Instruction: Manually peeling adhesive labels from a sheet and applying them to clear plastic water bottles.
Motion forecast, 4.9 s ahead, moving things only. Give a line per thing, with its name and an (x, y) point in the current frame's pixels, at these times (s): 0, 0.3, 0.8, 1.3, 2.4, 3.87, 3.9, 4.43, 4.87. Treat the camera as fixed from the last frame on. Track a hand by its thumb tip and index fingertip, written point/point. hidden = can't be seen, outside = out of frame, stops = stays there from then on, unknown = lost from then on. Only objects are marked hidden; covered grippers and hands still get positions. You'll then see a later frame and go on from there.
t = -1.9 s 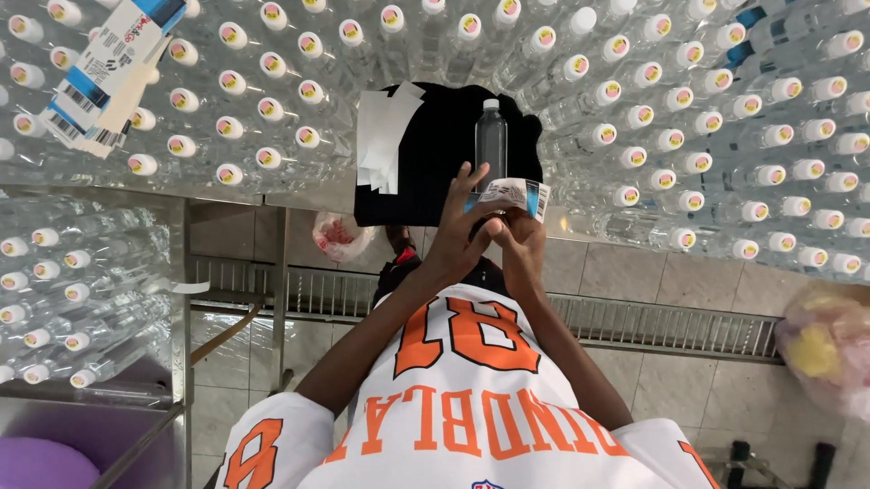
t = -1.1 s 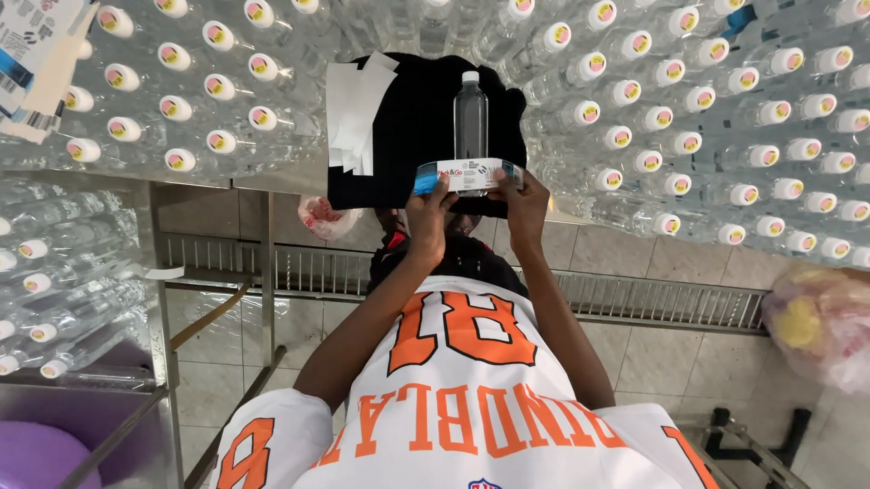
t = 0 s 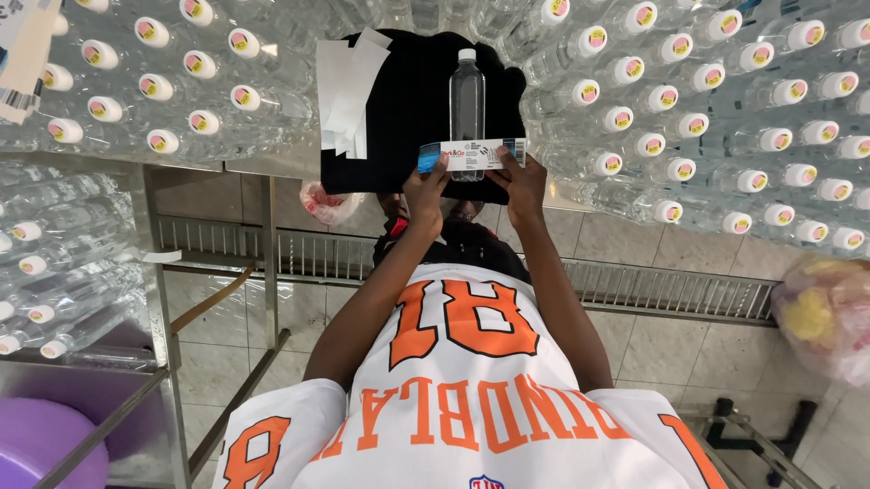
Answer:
clear plastic water bottle: (468, 115) (468, 115) (465, 113) (430, 132) (406, 161) (866, 271) outside outside outside
blue and white adhesive label: (470, 155) (469, 155) (466, 154) (453, 174) (437, 206) (713, 211) (728, 198) hidden hidden
left hand: (448, 154)/(442, 155) (454, 152)/(447, 157) (453, 154)/(445, 156) (397, 147)/(373, 117) (451, 126)/(418, 86) (692, 229)/(708, 167) (696, 224)/(715, 154) (520, 208)/(506, 173) (477, 214)/(462, 186)
right hand: (500, 146)/(497, 149) (496, 146)/(495, 149) (461, 158)/(514, 146) (448, 195)/(504, 147) (417, 199)/(465, 138) (809, 302)/(851, 236) (841, 294)/outside outside outside

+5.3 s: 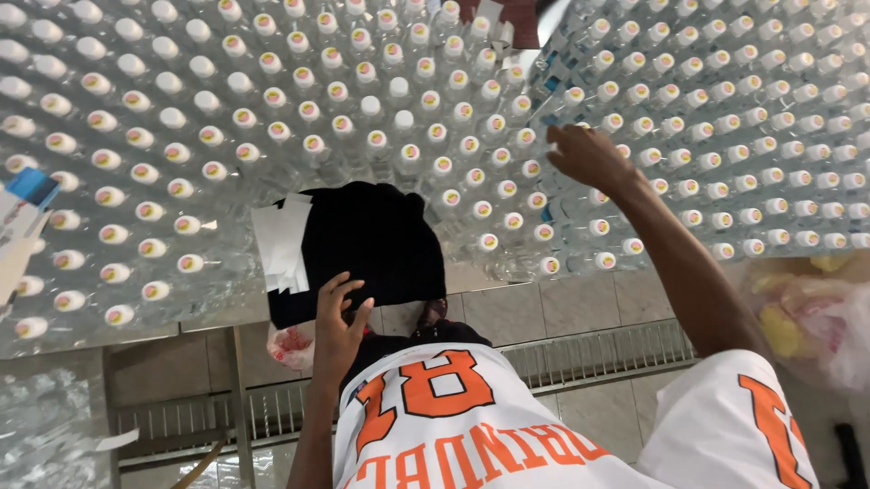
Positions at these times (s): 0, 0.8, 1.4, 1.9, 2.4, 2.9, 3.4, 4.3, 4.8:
clear plastic water bottle: hidden (374, 270) (354, 265) (358, 253) stops
blue and white adhesive label: (19, 215) (19, 215) (19, 215) (12, 225) (302, 229) (373, 267) (389, 258) (400, 264) (403, 272)
left hand: (372, 299)/(362, 283) (225, 269)/(225, 248) (14, 260)/(10, 248) outside (275, 254)/(271, 241) (334, 247)/(338, 236) (358, 252)/(366, 243) (371, 260)/(374, 260) (377, 267)/(383, 265)
right hand: (552, 157)/(548, 143) (352, 231)/(365, 229) (347, 239)/(363, 224) (358, 281)/(366, 268) (347, 251)/(324, 229) (372, 258)/(368, 232) (363, 265)/(369, 237) (380, 271)/(390, 245) (373, 276)/(374, 251)

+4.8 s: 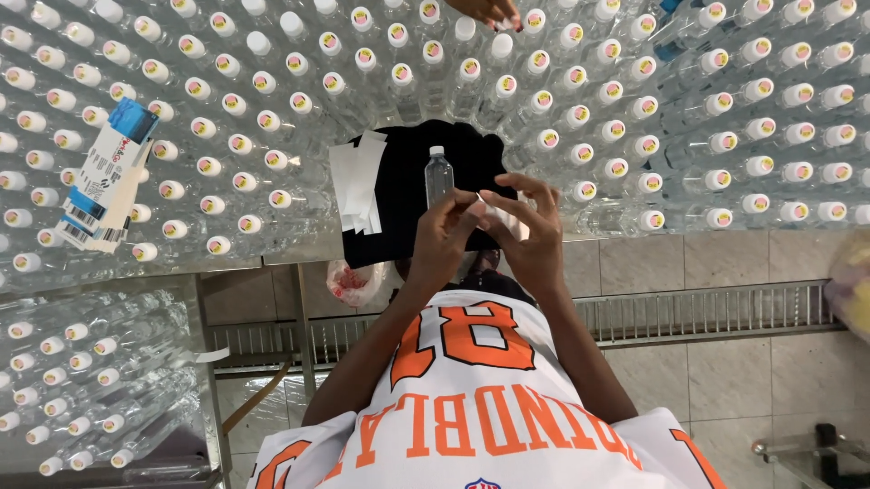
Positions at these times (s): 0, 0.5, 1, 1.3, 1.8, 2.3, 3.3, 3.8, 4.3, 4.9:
blue and white adhesive label: (500, 215) (490, 218) (481, 225) (482, 227) (468, 226) (437, 225) (445, 226) (434, 222) (499, 208) (477, 230)
white label backing strip: hidden hidden hidden hidden hidden hidden hidden hidden (387, 183) (348, 184)
left hand: (482, 207)/(487, 205) (483, 208)/(485, 198) (484, 212)/(484, 199) (482, 213)/(484, 204) (421, 185)/(415, 169) (440, 207)/(435, 192) (464, 241)/(453, 213) (421, 217)/(434, 196) (318, 177)/(314, 161) (427, 239)/(426, 218)
right hand: (478, 216)/(483, 189) (494, 197)/(488, 195) (488, 205)/(487, 198) (505, 206)/(501, 205) (500, 228)/(493, 230) (495, 217)/(482, 209) (466, 221)/(465, 219) (437, 224)/(431, 226) (561, 229)/(554, 228) (509, 223)/(502, 226)

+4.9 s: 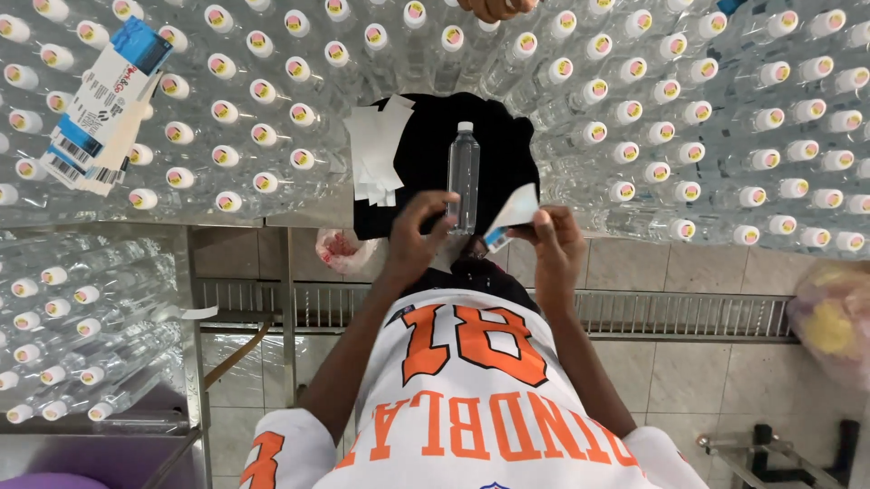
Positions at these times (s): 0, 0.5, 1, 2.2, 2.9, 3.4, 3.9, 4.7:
clear plastic water bottle: (464, 178) (464, 178) (405, 166) (432, 160) (467, 169) stops
blue and white adhesive label: (511, 217) (418, 208) (372, 208) (424, 188) (468, 200) stops
left hand: (457, 220)/(456, 198) (395, 202)/(379, 188) (354, 205)/(338, 192) (398, 187)/(386, 177) (444, 193)/(451, 198) (443, 199)/(437, 203) stops
right hand: (546, 215)/(537, 216) (481, 171)/(468, 171) (388, 186)/(430, 155) (414, 193)/(439, 150) (489, 209)/(485, 214) (488, 201)/(490, 205) stops

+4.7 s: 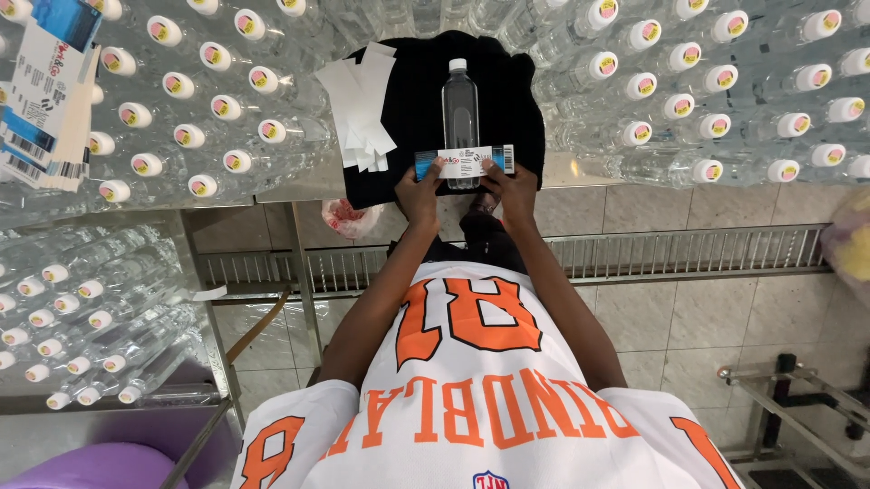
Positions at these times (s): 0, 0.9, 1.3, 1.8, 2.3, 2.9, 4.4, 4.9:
clear plastic water bottle: (461, 124) (447, 139) (424, 153) (449, 159) (661, 187) (680, 260) outside (712, 175)
blue and white adhesive label: (465, 162) (482, 169) (479, 153) (486, 184) (575, 154) (594, 230) (770, 218) (670, 166)
clear plastic water bottle: (658, 167) (658, 167) (658, 167) (658, 167) (658, 167) (658, 167) (674, 165) (610, 189)
left hand: (443, 157)/(437, 165) (430, 146)/(405, 124) (432, 125)/(408, 120) (460, 125)/(435, 118) (595, 224)/(603, 179) (611, 260)/(630, 209) (691, 198)/(729, 168) (630, 207)/(629, 192)
right hand: (483, 155)/(488, 160) (471, 201)/(520, 150) (447, 207)/(461, 169) (482, 202)/(479, 165) (616, 171)/(683, 147) (659, 295)/(775, 225) (850, 224)/outside (690, 170)/(744, 168)

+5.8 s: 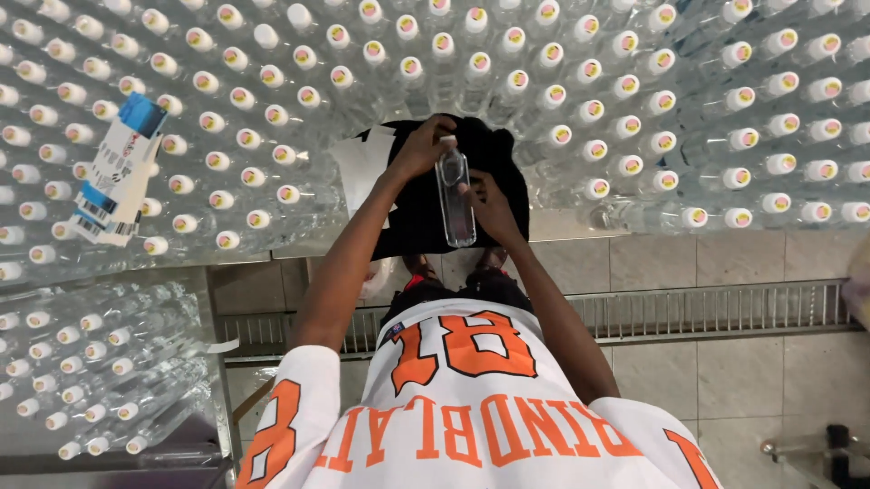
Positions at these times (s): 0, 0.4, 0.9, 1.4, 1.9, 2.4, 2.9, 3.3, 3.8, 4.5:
clear plastic water bottle: (455, 193) (426, 188) (454, 183) (429, 187) stops
blue and white adhesive label: (118, 160) (118, 160) (118, 160) (115, 160) (379, 180) (471, 205) (488, 203) (481, 202) (494, 208) (481, 218)
left hand: (450, 139)/(454, 122) (386, 215)/(387, 202) (178, 215)/(178, 197) (121, 172)/(112, 159) (364, 194)/(358, 183) (442, 184)/(446, 178) (464, 190)/(468, 185) (469, 196)/(472, 191) (468, 201)/(473, 199) (472, 213)/(474, 207)
right hand: (458, 182)/(467, 170) (426, 182)/(446, 171) (439, 190)/(471, 158) (416, 204)/(440, 172) (403, 179)/(411, 148) (467, 192)/(480, 162) (471, 204)/(480, 177) (474, 210)/(474, 179) (479, 215)/(489, 183) (481, 229)/(477, 200)

